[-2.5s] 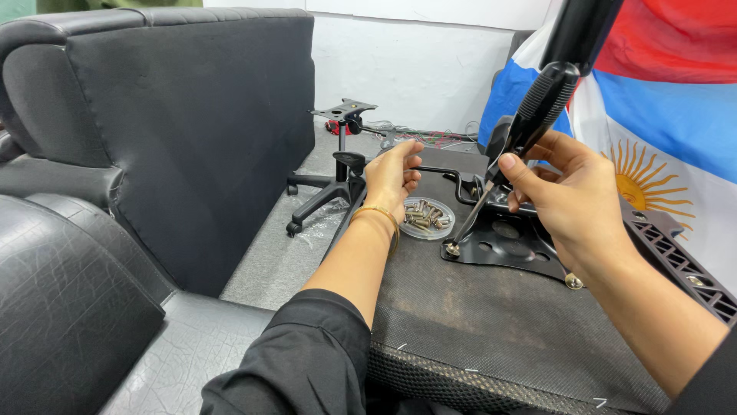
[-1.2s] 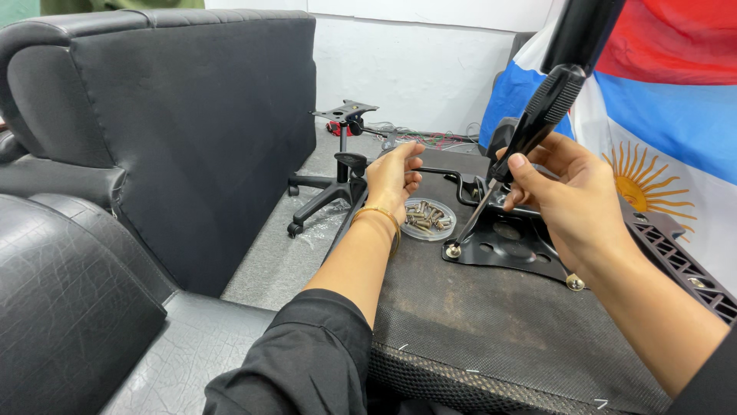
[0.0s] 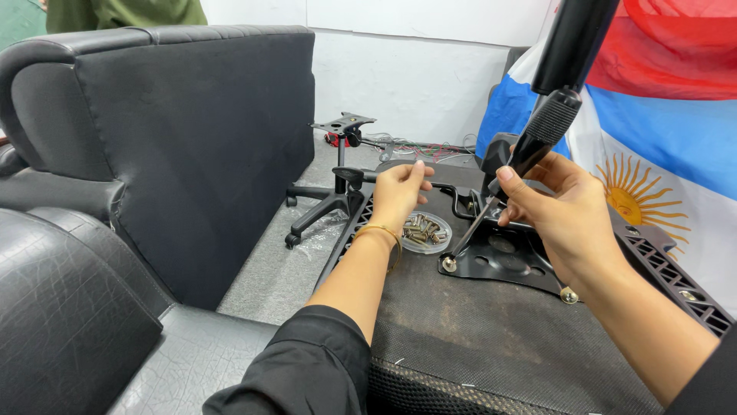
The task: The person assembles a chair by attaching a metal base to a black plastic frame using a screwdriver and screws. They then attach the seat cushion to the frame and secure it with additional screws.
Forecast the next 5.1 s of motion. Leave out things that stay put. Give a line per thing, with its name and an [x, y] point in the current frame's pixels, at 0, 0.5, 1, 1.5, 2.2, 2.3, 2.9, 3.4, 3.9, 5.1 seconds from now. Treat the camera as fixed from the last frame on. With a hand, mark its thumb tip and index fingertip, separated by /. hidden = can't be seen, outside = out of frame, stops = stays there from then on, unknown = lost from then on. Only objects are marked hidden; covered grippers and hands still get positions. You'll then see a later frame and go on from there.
left hand: [422, 163]/[433, 173] [443, 173]/[452, 181] [446, 165]/[445, 175] [442, 172]/[442, 182] [450, 177]/[425, 196] [458, 180]/[436, 194] [459, 172]/[444, 191] [463, 168]/[461, 180] [437, 156]/[451, 164] [440, 161]/[452, 172]

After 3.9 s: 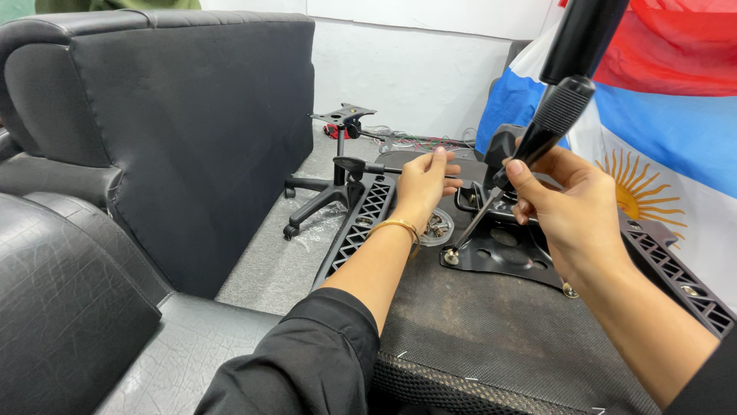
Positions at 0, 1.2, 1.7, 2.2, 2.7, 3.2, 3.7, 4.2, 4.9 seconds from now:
black-handled screwdriver: [526, 154] [516, 152] [512, 150] [520, 159] [535, 172] [518, 154] [510, 150] stops
left hand: [440, 149]/[454, 158] [443, 154]/[455, 165] [479, 151]/[491, 189] [488, 171]/[505, 185] [504, 182]/[516, 196] [484, 159]/[502, 178] [484, 158]/[494, 167] [483, 165]/[500, 167] [488, 160]/[501, 157]
right hand: [509, 163]/[508, 160] [504, 162]/[497, 152] [496, 166]/[493, 154] [540, 167]/[523, 157] [516, 196]/[528, 176] [513, 172]/[507, 165] [503, 171]/[486, 168] [500, 157]/[505, 161] [495, 150]/[489, 160]

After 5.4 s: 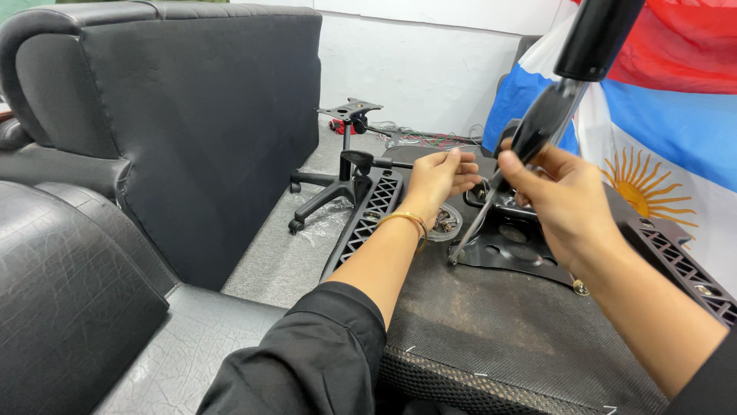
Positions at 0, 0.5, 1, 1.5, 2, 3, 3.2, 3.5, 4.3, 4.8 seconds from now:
black-handled screwdriver: [518, 156] [547, 169] [588, 205] [586, 205] [583, 206] [580, 204] [580, 205] [579, 203] [588, 224] [568, 224]
metal bolt with washer: [457, 255] [466, 268] [521, 308] [521, 308] [521, 308] [521, 308] [521, 308] [521, 308] [504, 248] [525, 191]
left hand: [455, 150]/[471, 162] [486, 190]/[484, 198] [483, 251]/[478, 250] [484, 286]/[483, 281] [512, 261]/[515, 262] [479, 307]/[506, 292] [497, 305]/[505, 295] [511, 323]/[534, 301] [512, 228]/[511, 224] [521, 184]/[526, 193]
right hand: [505, 159]/[500, 152] [559, 149]/[542, 147] [614, 182]/[592, 191] [610, 182]/[589, 191] [599, 183]/[576, 190] [595, 179]/[574, 186] [595, 179]/[573, 185] [595, 177]/[572, 183] [575, 191]/[573, 193] [549, 191]/[529, 187]

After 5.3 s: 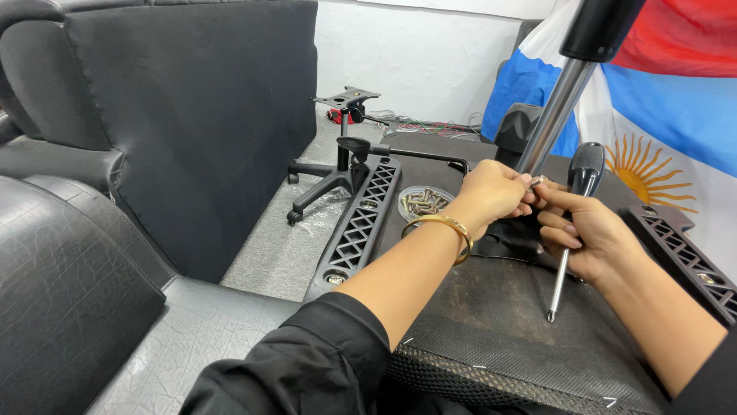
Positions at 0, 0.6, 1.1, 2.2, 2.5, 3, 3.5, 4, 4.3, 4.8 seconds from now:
black-handled screwdriver: [573, 216] [580, 215] [612, 205] outside outside outside outside outside outside outside
metal bolt with washer: [536, 182] [546, 182] hidden [531, 270] stops
left hand: [530, 177]/[533, 191] [539, 171]/[544, 179] [551, 179]/[551, 181] [630, 250]/[616, 236] [706, 250]/[722, 238] [711, 264]/[716, 256] outside/[731, 255] [726, 260]/[719, 258] [723, 259]/[716, 254] [719, 263]/[714, 256]
right hand: [547, 183]/[539, 187] [554, 178]/[554, 194] [592, 164]/[584, 174] outside/[712, 167] outside outside outside outside outside outside

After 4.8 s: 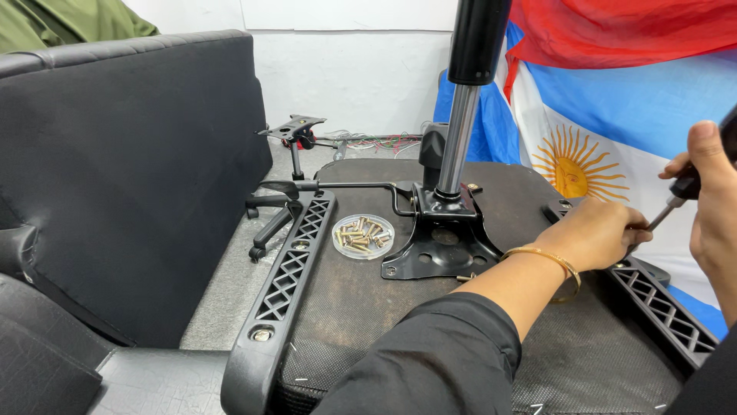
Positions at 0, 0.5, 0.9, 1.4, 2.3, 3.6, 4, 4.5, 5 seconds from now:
black-handled screwdriver: [689, 184] [671, 171] [668, 164] [611, 161] [633, 163] [642, 166] [613, 171] [553, 188] [535, 152]
left hand: [650, 238]/[646, 230] [634, 238]/[632, 230] [537, 184]/[544, 178] [466, 178]/[481, 182] unknown
right hand: [706, 146]/[688, 160] [723, 107]/[676, 148] [696, 117]/[667, 151] [611, 144]/[602, 144] [655, 134]/[619, 146] [658, 134]/[631, 150] [614, 154]/[600, 152] [576, 177]/[554, 185] [697, 178]/[667, 177]

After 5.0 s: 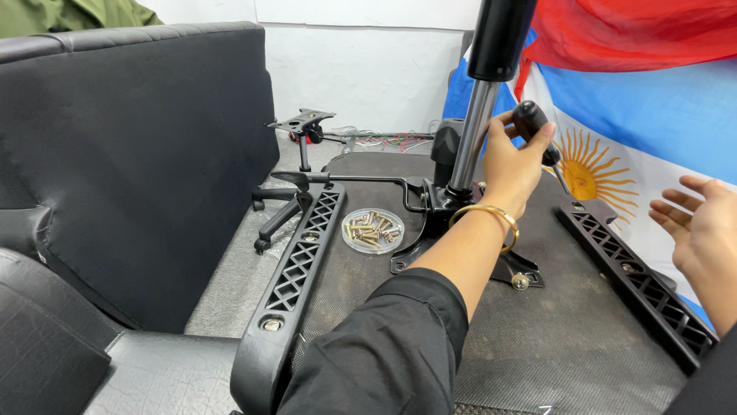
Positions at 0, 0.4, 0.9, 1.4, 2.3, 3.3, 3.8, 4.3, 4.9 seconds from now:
black-handled screwdriver: [548, 150] [569, 154] [573, 151] [593, 152] [554, 232] [550, 242] stops
left hand: [552, 127]/[521, 118] [582, 131]/[546, 117] [592, 128]/[554, 113] [613, 125]/[578, 103] [531, 310]/[536, 272] [518, 272]/[519, 266] [432, 184]/[431, 179] [408, 193]/[396, 194] [321, 181]/[312, 188]
right hand: [712, 182]/[681, 180] [713, 186]/[693, 183] [680, 170]/[682, 170] [583, 167]/[588, 153] [541, 227]/[555, 227] [528, 274]/[529, 265] [523, 255]/[525, 244] [522, 254]/[524, 242] [539, 233]/[543, 207]

